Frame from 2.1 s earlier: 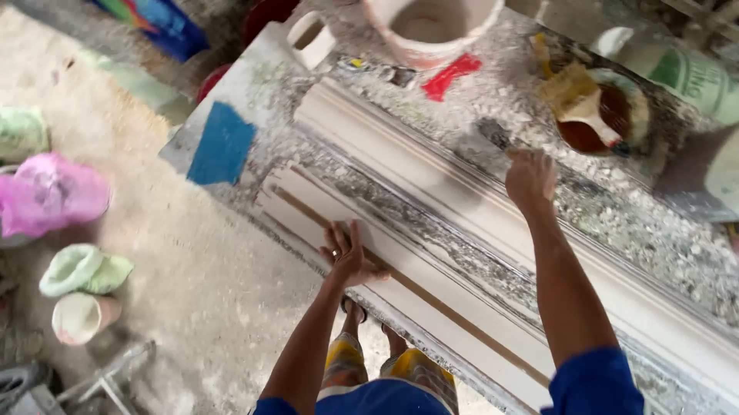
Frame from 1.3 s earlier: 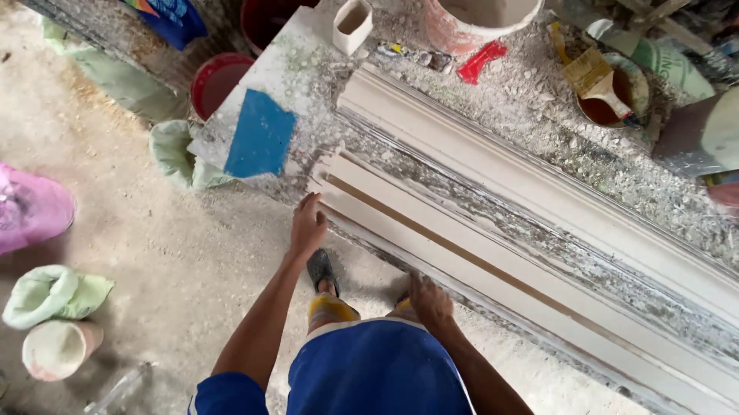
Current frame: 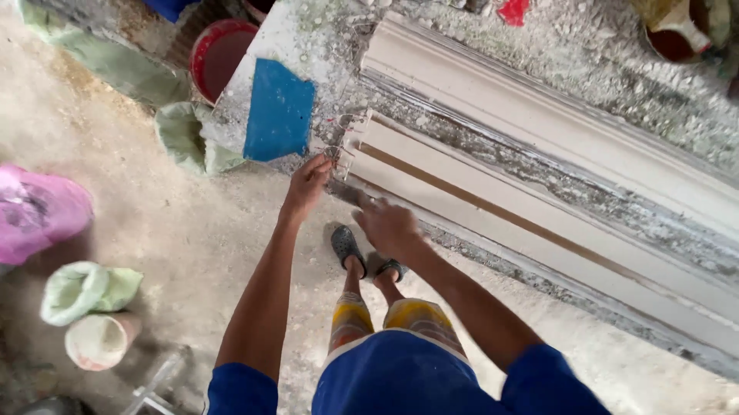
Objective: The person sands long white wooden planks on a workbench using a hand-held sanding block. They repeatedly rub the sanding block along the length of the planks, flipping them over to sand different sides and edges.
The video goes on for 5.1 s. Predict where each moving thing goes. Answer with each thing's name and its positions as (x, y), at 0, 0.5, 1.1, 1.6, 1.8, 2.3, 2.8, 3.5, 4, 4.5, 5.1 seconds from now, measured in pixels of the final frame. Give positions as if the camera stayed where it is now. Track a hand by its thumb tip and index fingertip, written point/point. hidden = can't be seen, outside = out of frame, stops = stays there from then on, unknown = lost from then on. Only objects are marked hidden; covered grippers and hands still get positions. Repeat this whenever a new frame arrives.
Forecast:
metal putty scraper: (351, 196) (352, 196) (418, 234) (395, 217) (450, 246) (542, 292) (637, 339) outside outside outside (613, 332)
left hand: (325, 171)/(324, 154) (319, 165)/(325, 154) (334, 174)/(333, 152) (400, 182)/(400, 145) (393, 186)/(392, 144) (541, 254)/(563, 219) (581, 286)/(607, 247) (580, 282)/(624, 248) (706, 364)/outside (731, 369)/outside outside
right hand: (361, 224)/(365, 220) (369, 214)/(363, 202) (409, 245)/(412, 230) (393, 219)/(393, 213) (462, 247)/(457, 242) (548, 292)/(534, 280) (656, 343)/(630, 327) outside outside outside (615, 335)/(606, 333)

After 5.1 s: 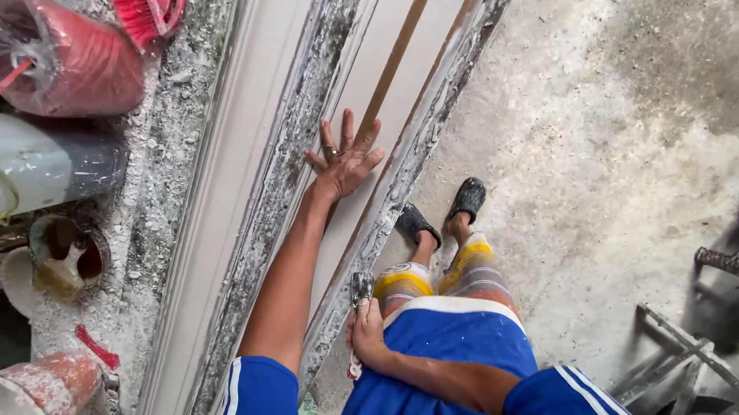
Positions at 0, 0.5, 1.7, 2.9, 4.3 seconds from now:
metal putty scraper: (361, 297) (370, 246) (434, 131) outside hidden
left hand: (381, 149)/(376, 118) (371, 159)/(371, 129) (357, 169)/(369, 148) outside outside
right hand: (364, 299)/(359, 312) (362, 255)/(369, 264) (447, 108)/(442, 113) outside unknown

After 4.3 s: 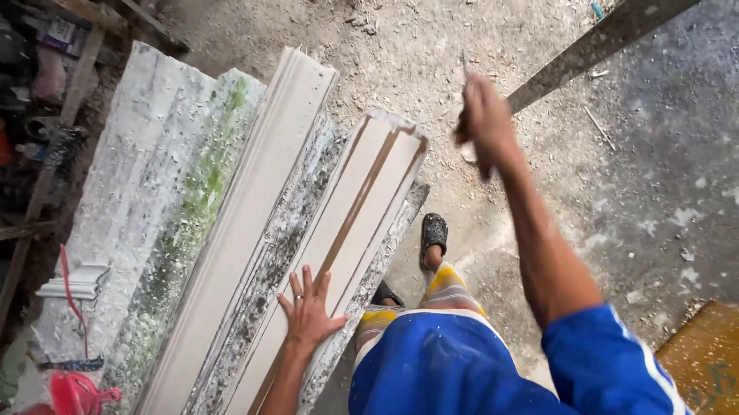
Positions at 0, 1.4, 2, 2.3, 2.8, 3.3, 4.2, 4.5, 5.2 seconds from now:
metal putty scraper: (468, 81) (366, 311) (362, 273) (512, 104) (415, 140) (383, 123) (393, 112) (427, 135) (423, 137)
left hand: (351, 317)/(325, 269) (330, 324)/(318, 269) (340, 311)/(325, 268) (335, 269)/(316, 251) (366, 181)/(339, 163) stops
right hand: (470, 81)/(459, 98) (400, 306)/(393, 295) (393, 277)/(386, 266) (523, 86)/(531, 80) (415, 153)/(412, 143) (390, 133)/(378, 124) (400, 111)/(390, 105) (437, 143)/(422, 131) (427, 148)/(421, 136)

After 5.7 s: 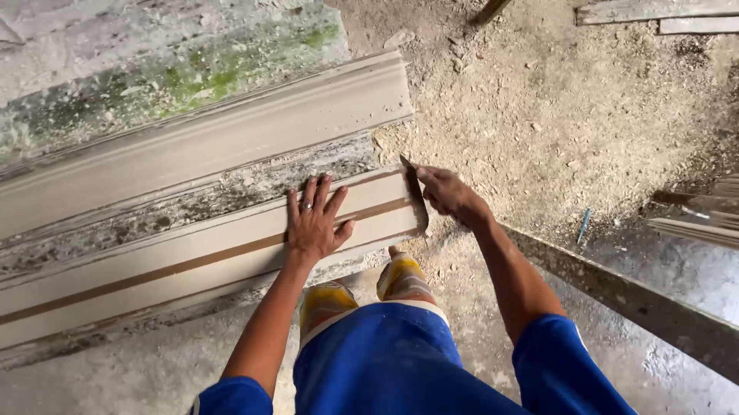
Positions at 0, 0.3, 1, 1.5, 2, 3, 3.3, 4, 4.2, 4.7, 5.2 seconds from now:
metal putty scraper: (413, 171) (460, 192) (324, 187) (292, 190) (334, 177) (177, 227) (175, 240) (18, 280) (61, 280) outside outside
left hand: (351, 219)/(343, 183) (340, 215)/(325, 182) (216, 245)/(172, 264) (214, 247)/(169, 267) (211, 246)/(167, 267) (211, 252)/(175, 265) (108, 281)/(78, 303) (123, 279)/(84, 293) (131, 280)/(86, 292) (112, 293)/(79, 296) (56, 324)/(70, 320)
right hand: (423, 171)/(414, 177) (456, 203)/(448, 201) (337, 198)/(323, 190) (303, 203)/(295, 190) (360, 182)/(344, 178) (191, 239)/(194, 222) (184, 246)/(167, 233) (27, 288)/(38, 268) (73, 293)/(73, 272) outside/(13, 285) outside

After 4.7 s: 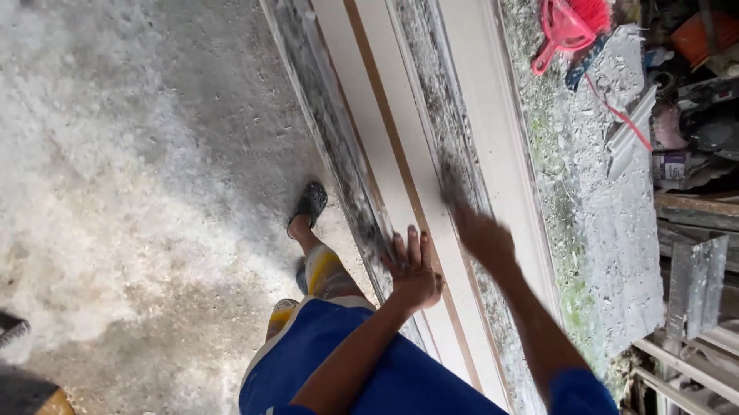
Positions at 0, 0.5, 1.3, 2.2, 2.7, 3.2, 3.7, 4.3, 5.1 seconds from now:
metal putty scraper: (453, 194) (429, 124) (407, 33) outside outside outside outside outside outside
left hand: (441, 283)/(424, 238) (417, 245)/(406, 238) (357, 10)/outside outside outside outside outside outside outside
right hand: (449, 208)/(454, 203) (436, 142)/(434, 109) (399, 30)/(410, 46) outside outside outside outside outside outside

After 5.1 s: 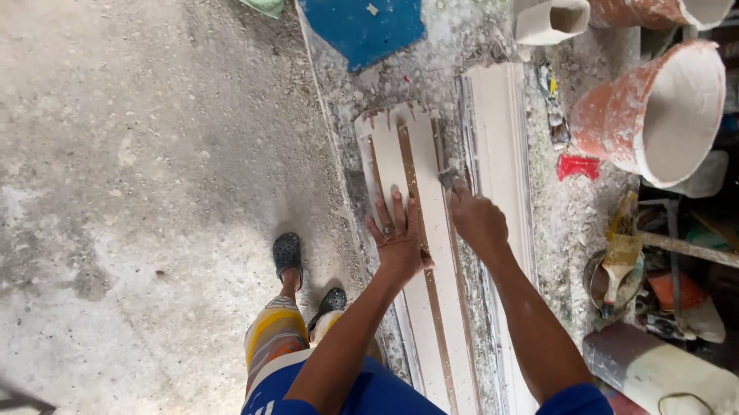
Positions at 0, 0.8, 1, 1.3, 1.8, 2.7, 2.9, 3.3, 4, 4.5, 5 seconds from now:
metal putty scraper: (450, 181) (468, 219) (454, 181) (465, 224) (463, 186) (490, 412) (475, 363) outside outside outside outside
left hand: (431, 265)/(411, 199) (432, 263)/(411, 198) (433, 262)/(410, 197) (434, 263)/(410, 198) (433, 264)/(410, 198) (438, 267)/(413, 206) (462, 324)/(438, 277) outside/(434, 403) outside outside outside
right hand: (454, 188)/(455, 177) (460, 219)/(464, 211) (457, 194)/(460, 180) (464, 231)/(466, 219) (457, 180)/(455, 171) outside (476, 384)/(471, 369) outside outside outside outside

